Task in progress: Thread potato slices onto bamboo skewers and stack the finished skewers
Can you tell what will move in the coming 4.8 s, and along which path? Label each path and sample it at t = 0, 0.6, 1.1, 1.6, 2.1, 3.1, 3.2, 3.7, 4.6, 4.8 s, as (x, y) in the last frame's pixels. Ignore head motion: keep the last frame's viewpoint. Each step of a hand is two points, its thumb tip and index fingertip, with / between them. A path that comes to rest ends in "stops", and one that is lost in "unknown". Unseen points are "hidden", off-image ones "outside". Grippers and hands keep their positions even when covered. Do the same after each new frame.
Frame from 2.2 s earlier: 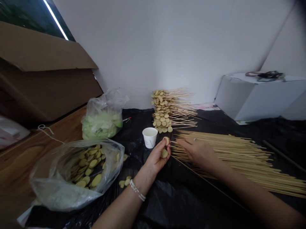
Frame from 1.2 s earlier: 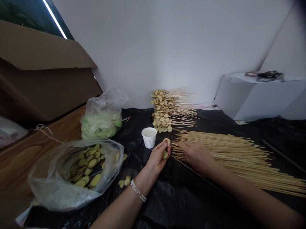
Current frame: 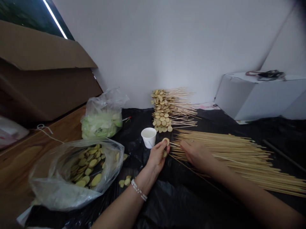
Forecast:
large oval potato slice: (165, 141) (168, 143) (168, 142) (167, 143) (166, 141) (169, 143) (171, 143) (168, 141) (173, 144) (171, 143)
small potato slice: (164, 154) (166, 155) (166, 154) (166, 155) (165, 154) (167, 155) (169, 155) (166, 154) (171, 156) (168, 155)
left hand: (168, 141)/(168, 141) (171, 142)/(170, 143) (170, 141)/(170, 143) (171, 142)/(170, 143) (169, 141)/(168, 142) (173, 143)/(174, 145) (173, 142)/(174, 144) (171, 142)/(172, 143) (176, 144)/(178, 147) (173, 142)/(175, 147)

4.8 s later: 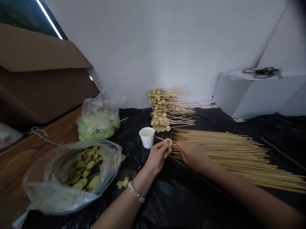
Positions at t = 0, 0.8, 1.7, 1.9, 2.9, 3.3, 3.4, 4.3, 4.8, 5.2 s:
bamboo skewer: (176, 146) (181, 145) (184, 144) (184, 144) (190, 141) (191, 142) (191, 142) (190, 146) (188, 147) (187, 146)
large oval potato slice: (168, 142) (172, 139) (174, 138) (174, 138) (181, 140) (181, 141) (181, 142) (180, 144) (179, 145) (177, 144)
round potato slice: hidden (165, 152) (175, 146) (176, 148) (162, 140) (162, 140) (161, 140) (162, 141) stops
small potato slice: (165, 155) (168, 154) (166, 156) (165, 155) (159, 150) (158, 150) (158, 150) hidden hidden hidden
left hand: (171, 141)/(173, 146) (161, 138)/(171, 140) (172, 145)/(174, 145) (175, 148)/(174, 145) (161, 139)/(162, 138) (162, 139)/(163, 138) (162, 139)/(163, 138) (163, 140)/(163, 141) stops
right hand: (180, 150)/(178, 151) (176, 147)/(176, 150) (177, 143)/(178, 148) (177, 143)/(179, 148) (188, 141)/(185, 146) (188, 142)/(186, 146) (188, 142)/(186, 147) (188, 145)/(190, 151) (186, 145)/(189, 152) (184, 145)/(187, 151)

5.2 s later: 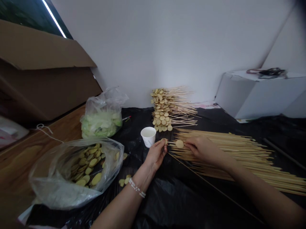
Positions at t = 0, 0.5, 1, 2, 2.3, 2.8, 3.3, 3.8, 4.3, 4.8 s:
bamboo skewer: (189, 146) (194, 144) (196, 143) (193, 144) (192, 146) (189, 145) (190, 144) (189, 145) stops
large oval potato slice: (179, 144) (186, 144) (187, 142) (185, 143) (183, 144) (181, 143) (181, 142) (180, 142) stops
right hand: (187, 145)/(189, 151) (193, 144)/(194, 149) (194, 142)/(191, 147) (192, 143)/(194, 150) (191, 145)/(194, 153) (187, 144)/(188, 150) (188, 144)/(189, 150) (187, 145)/(190, 152) stops

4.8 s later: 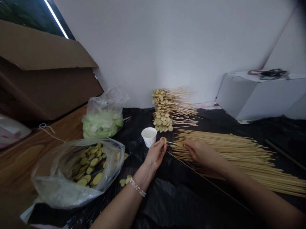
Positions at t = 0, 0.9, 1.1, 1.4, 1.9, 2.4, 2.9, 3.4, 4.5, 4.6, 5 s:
round potato slice: (164, 141) (164, 141) (164, 141) (164, 141) (165, 141) (165, 141) (165, 141) (165, 141) (168, 142) (167, 141) (171, 133)
left hand: (164, 140)/(165, 140) (166, 140)/(166, 141) (166, 141)/(166, 141) (166, 141)/(166, 141) (167, 141)/(166, 141) (167, 141)/(167, 141) (168, 141)/(168, 141) (168, 141)/(168, 141) (171, 140)/(171, 142) (171, 141)/(171, 142) (166, 141)/(169, 138)
right hand: (187, 147)/(187, 152) (186, 149)/(186, 155) (186, 148)/(186, 153) (185, 149)/(186, 155) (185, 148)/(185, 154) (185, 148)/(185, 154) (184, 148)/(184, 154) (184, 149)/(183, 154) (181, 148)/(182, 153) (181, 148)/(181, 153) (184, 142)/(184, 148)

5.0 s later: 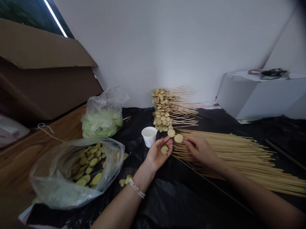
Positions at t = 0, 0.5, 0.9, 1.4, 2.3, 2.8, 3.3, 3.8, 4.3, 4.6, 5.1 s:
left hand: (166, 141)/(169, 138) (170, 146)/(172, 137) (170, 148)/(173, 138) (168, 148)/(174, 138) (166, 143)/(167, 137) (165, 150)/(169, 138) (164, 142)/(167, 136) (160, 138)/(167, 139) (165, 148)/(168, 139) (165, 144)/(167, 138) (164, 148)/(165, 137)

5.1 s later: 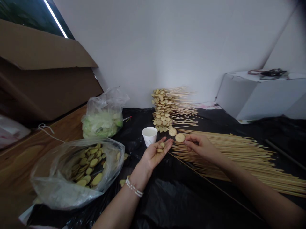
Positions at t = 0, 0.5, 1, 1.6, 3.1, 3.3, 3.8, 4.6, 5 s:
bamboo skewer: (188, 143) (189, 143) (190, 144) (190, 147) (189, 149) (189, 150) (187, 150) (189, 148) (189, 148)
large oval potato slice: (180, 137) (180, 137) (182, 139) (181, 144) (181, 146) stops
round potato slice: (173, 132) (172, 132) (174, 135) (173, 140) (172, 143) stops
small potato slice: (162, 145) (164, 143) (165, 139) stops
left hand: (164, 148)/(166, 138) (166, 145)/(169, 139) (164, 141)/(165, 137) stops
right hand: (184, 142)/(184, 146) (184, 142)/(184, 145) (186, 143)/(188, 148) (187, 146)/(191, 153) (187, 148)/(192, 156) (187, 149)/(191, 156) (185, 149)/(186, 155) (187, 147)/(190, 154) (187, 147)/(188, 155)

